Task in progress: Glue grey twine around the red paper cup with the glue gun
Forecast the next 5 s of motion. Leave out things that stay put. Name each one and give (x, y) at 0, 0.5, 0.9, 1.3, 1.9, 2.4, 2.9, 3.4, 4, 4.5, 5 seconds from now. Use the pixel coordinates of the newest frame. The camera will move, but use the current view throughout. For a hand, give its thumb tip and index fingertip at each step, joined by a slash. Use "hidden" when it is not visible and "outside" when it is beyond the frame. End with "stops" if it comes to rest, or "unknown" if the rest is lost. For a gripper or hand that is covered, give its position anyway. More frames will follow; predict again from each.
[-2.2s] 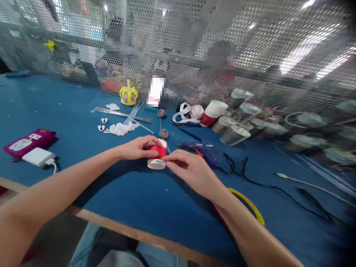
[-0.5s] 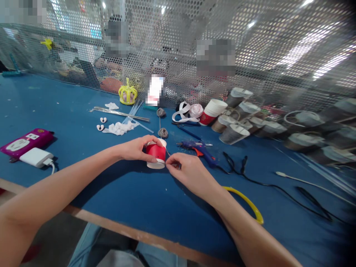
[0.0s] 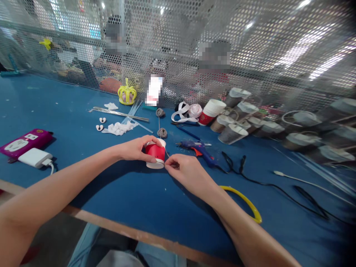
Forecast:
red paper cup: (156, 154) (156, 153) (156, 153) (156, 153) (166, 151) (167, 153) (168, 154) stops
grey twine strand: (166, 152) (167, 152) (166, 152) (168, 153) (178, 157) (180, 159) (180, 160) (180, 160) (181, 160) stops
left hand: (156, 162)/(160, 148) (157, 163)/(161, 147) (156, 163)/(161, 148) (159, 164)/(160, 148) (160, 156)/(165, 146) (162, 160)/(168, 152) (161, 161)/(168, 152) (162, 160)/(167, 151) (161, 160)/(167, 152) (163, 163)/(169, 156) (162, 163)/(169, 157)
right hand: (170, 166)/(166, 170) (170, 165)/(166, 170) (170, 167)/(166, 170) (167, 169)/(172, 179) (179, 153)/(177, 159) (180, 160)/(180, 164) (180, 159)/(180, 165) (180, 162)/(180, 164) (180, 163)/(181, 166) (182, 161)/(182, 166) (184, 159)/(185, 168)

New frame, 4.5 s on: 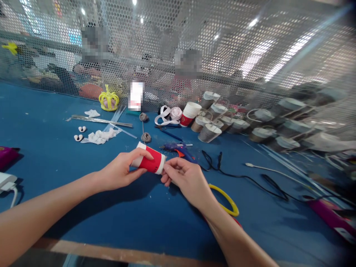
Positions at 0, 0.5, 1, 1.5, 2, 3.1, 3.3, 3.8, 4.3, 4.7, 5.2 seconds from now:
red paper cup: (151, 159) (151, 160) (151, 160) (151, 161) (150, 161) (149, 161) (149, 161) (147, 158) (139, 152) (137, 149) (136, 148)
blue hot glue gun: (182, 151) (182, 151) (182, 151) (182, 151) (182, 151) (182, 151) (182, 151) (182, 151) (181, 149) (188, 134) (190, 150)
grey twine strand: (164, 165) (164, 165) (164, 165) (164, 165) (163, 166) (162, 166) (162, 166) (161, 157) (151, 150) (149, 143) (147, 143)
left hand: (144, 169)/(150, 161) (144, 170)/(150, 163) (144, 170)/(150, 163) (145, 170)/(149, 160) (146, 170)/(149, 160) (147, 170)/(149, 158) (146, 169)/(148, 158) (146, 166)/(146, 154) (138, 152)/(138, 146) (136, 145)/(135, 140) (135, 143)/(135, 139)
right hand: (163, 165)/(163, 170) (164, 163)/(166, 171) (165, 161)/(166, 171) (164, 162)/(165, 171) (163, 163)/(164, 171) (162, 167)/(164, 170) (161, 167)/(163, 169) (177, 152)/(179, 162) (181, 149)/(183, 146) (187, 146)/(188, 142) (175, 164)/(171, 159)

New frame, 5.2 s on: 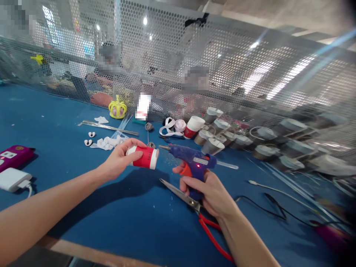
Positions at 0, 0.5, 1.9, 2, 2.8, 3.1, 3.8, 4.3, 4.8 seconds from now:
blue hot glue gun: (195, 163) (201, 169) (197, 173) (196, 174) (201, 173) (196, 175) (199, 173) (201, 173) (197, 173)
right hand: (180, 175)/(176, 171) (182, 171)/(183, 182) (178, 175)/(183, 189) stops

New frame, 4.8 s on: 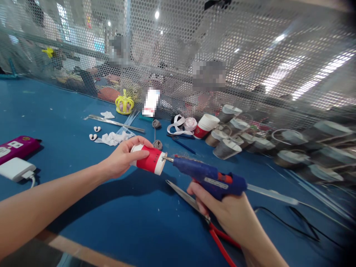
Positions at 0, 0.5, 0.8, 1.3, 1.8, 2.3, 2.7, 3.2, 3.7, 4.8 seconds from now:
red paper cup: (149, 159) (149, 159) (150, 161) (150, 161) (150, 161) (149, 160) (150, 159) (164, 173) (164, 176) (158, 182)
blue hot glue gun: (211, 178) (212, 178) (216, 177) (212, 177) (207, 182) (207, 182) (215, 176) (210, 169) (201, 170) (189, 168)
grey twine strand: (162, 156) (162, 156) (162, 157) (162, 157) (164, 158) (164, 158) (166, 161) (180, 175) (174, 167) (168, 185)
left hand: (152, 152)/(148, 148) (152, 152)/(148, 148) (151, 151)/(148, 148) (151, 151)/(148, 148) (152, 152)/(148, 149) (152, 154)/(149, 150) (152, 155)/(150, 150) (159, 181)/(163, 173) (157, 190)/(165, 183) (162, 181)/(170, 181)
right hand: (191, 180)/(192, 195) (191, 181)/(191, 194) (192, 179)/(191, 191) (190, 180)/(190, 192) (185, 184)/(188, 197) (186, 185)/(189, 199) (193, 179)/(190, 189) (188, 170)/(186, 171) (183, 172)/(181, 169) (170, 175)/(163, 167)

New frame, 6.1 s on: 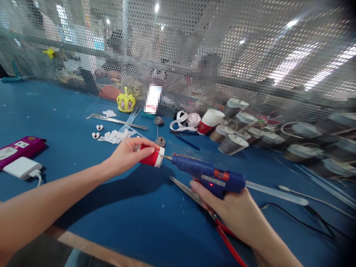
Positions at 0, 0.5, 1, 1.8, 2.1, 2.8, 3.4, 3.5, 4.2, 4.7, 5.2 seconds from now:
blue hot glue gun: (210, 177) (210, 176) (210, 174) (212, 169) (212, 170) (212, 169) stops
right hand: (190, 181)/(202, 197) (192, 187)/(198, 197) (190, 179)/(199, 195) (192, 175)/(195, 189) (191, 176)/(195, 192) (191, 175)/(198, 194) (194, 172)/(196, 188) (194, 173)/(198, 190) (194, 172)/(201, 190) (194, 174)/(204, 194) (191, 175)/(193, 187)

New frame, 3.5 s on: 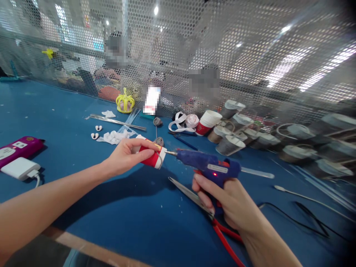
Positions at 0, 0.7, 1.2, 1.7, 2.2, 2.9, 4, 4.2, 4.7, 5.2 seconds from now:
right hand: (192, 173)/(196, 190) (192, 172)/(199, 190) (192, 174)/(202, 194) (190, 175)/(191, 187) (191, 174)/(191, 185) (189, 175)/(190, 188) (192, 171)/(192, 187) stops

